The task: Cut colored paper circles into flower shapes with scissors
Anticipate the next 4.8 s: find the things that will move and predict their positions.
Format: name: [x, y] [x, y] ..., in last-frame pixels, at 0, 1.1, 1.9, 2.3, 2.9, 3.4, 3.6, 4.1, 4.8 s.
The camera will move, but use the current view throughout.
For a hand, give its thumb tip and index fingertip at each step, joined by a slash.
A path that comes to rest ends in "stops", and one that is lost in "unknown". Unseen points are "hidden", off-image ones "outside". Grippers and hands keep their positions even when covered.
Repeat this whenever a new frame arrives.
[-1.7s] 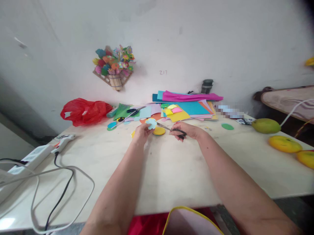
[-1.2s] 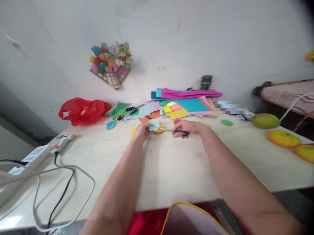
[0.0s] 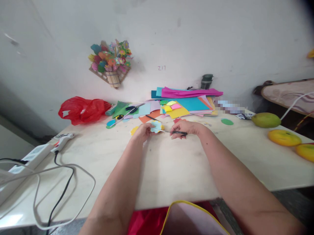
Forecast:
light blue paper flower: [156, 127] [156, 126] [156, 127] [155, 124] [152, 119] [156, 119] stops
left hand: [153, 127]/[153, 124] [153, 127]/[152, 125] [154, 127]/[154, 125] [153, 125]/[153, 123] [151, 121]/[151, 120] [155, 121]/[155, 121] stops
right hand: [171, 139]/[172, 137] [171, 139]/[172, 138] [170, 139]/[171, 138] [172, 139]/[173, 139] [172, 132]/[175, 130] [162, 124]/[163, 128] [163, 124]/[163, 127] [166, 123]/[164, 127] [166, 122]/[164, 120]

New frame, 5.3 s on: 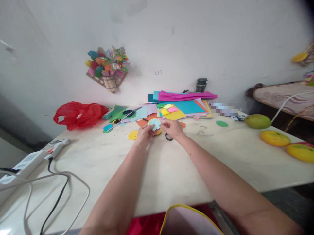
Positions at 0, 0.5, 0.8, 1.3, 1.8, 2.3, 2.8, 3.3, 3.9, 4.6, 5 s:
light blue paper flower: [155, 124] [155, 124] [156, 124] [156, 124] [156, 124] [153, 124] [150, 122] stops
black-handled scissors: [166, 134] [166, 134] [166, 134] [166, 134] [166, 134] [166, 134] [168, 128] [160, 126] [159, 129] stops
left hand: [154, 126]/[154, 125] [155, 126]/[155, 125] [155, 126]/[154, 125] [155, 126]/[155, 125] [156, 127]/[154, 126] [151, 126]/[152, 124] [150, 124]/[149, 123] [147, 122]/[146, 121] [148, 123]/[147, 123] stops
right hand: [162, 126]/[161, 126] [161, 127]/[161, 128] [162, 127]/[162, 128] [163, 127]/[161, 128] [163, 127]/[162, 128] [171, 132]/[170, 128] [172, 133]/[170, 130] [158, 128]/[160, 129] [155, 133]/[159, 133] stops

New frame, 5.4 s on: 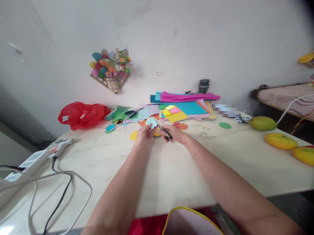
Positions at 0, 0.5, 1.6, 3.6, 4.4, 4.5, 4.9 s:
light blue paper flower: [151, 122] [152, 123] [156, 124] [160, 128] [162, 132] [161, 130] [161, 129]
black-handled scissors: [162, 129] [162, 129] [170, 119] [174, 117] [169, 123] [169, 120] [169, 120]
left hand: [151, 125]/[149, 125] [152, 125]/[149, 126] [156, 126]/[155, 125] [159, 129]/[157, 129] [162, 132]/[162, 131] [161, 131]/[161, 130] [161, 130]/[159, 128]
right hand: [156, 133]/[162, 134] [156, 133]/[162, 134] [163, 125]/[165, 120] [167, 123]/[170, 119] [164, 129]/[163, 123] [164, 128]/[164, 122] [163, 126]/[165, 121]

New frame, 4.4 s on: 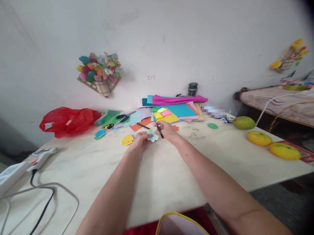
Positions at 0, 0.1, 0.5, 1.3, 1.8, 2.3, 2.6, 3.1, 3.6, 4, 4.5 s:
light blue paper flower: [153, 135] [152, 133] [152, 132] [143, 127] stops
black-handled scissors: [158, 127] [157, 124] [158, 124] [155, 133] stops
left hand: [152, 136]/[153, 135] [152, 135]/[152, 134] [151, 133]/[150, 132] [143, 129]/[142, 129] stops
right hand: [155, 133]/[154, 126] [154, 132]/[154, 125] [153, 130]/[156, 125] [150, 135]/[155, 138] [149, 136]/[153, 138] [148, 136]/[153, 138] [148, 137]/[153, 139] [148, 137]/[153, 139] [149, 138]/[154, 139] stops

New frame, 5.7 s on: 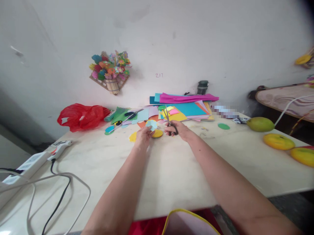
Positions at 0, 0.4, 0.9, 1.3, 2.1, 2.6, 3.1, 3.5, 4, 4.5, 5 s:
light blue paper flower: [152, 125] [158, 127] [160, 130] [160, 134] [157, 128] [156, 131] [157, 133] [157, 134] [157, 132] [158, 129] [157, 127]
black-handled scissors: [169, 123] [168, 121] [167, 121] [166, 124] [168, 128] [166, 131] [166, 132] [165, 132] [165, 131] stops
left hand: [151, 126]/[149, 126] [158, 128]/[155, 128] [160, 131]/[160, 129] [160, 133]/[161, 132] [156, 129]/[156, 129] [156, 131]/[154, 131] [156, 132]/[155, 132] [156, 133]/[156, 133] [157, 132]/[156, 132] [158, 129]/[156, 130] [157, 127]/[154, 128]
right hand: [164, 129]/[166, 126] [161, 126]/[165, 122] [162, 127]/[164, 121] [162, 132]/[162, 124] [165, 133]/[164, 133] [166, 137]/[167, 137] [167, 136]/[168, 139] [167, 138]/[168, 139] [164, 137]/[166, 138] [163, 132]/[165, 136] [162, 130]/[163, 135]

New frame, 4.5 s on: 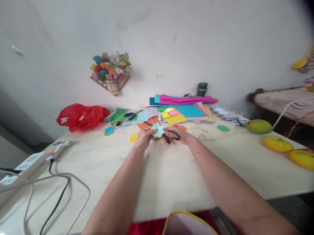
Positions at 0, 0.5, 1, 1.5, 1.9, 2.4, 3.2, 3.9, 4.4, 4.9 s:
black-handled scissors: [164, 132] [163, 131] [163, 131] [163, 130] [163, 130] [163, 130] [162, 130] [163, 131] [163, 132] [171, 123]
right hand: [163, 133]/[165, 137] [162, 131]/[163, 136] [161, 131]/[163, 136] [160, 131]/[162, 135] [159, 132]/[161, 135] [159, 132]/[161, 135] [158, 135]/[161, 135] [158, 137]/[161, 137] [158, 138]/[162, 137] [165, 129]/[168, 126]

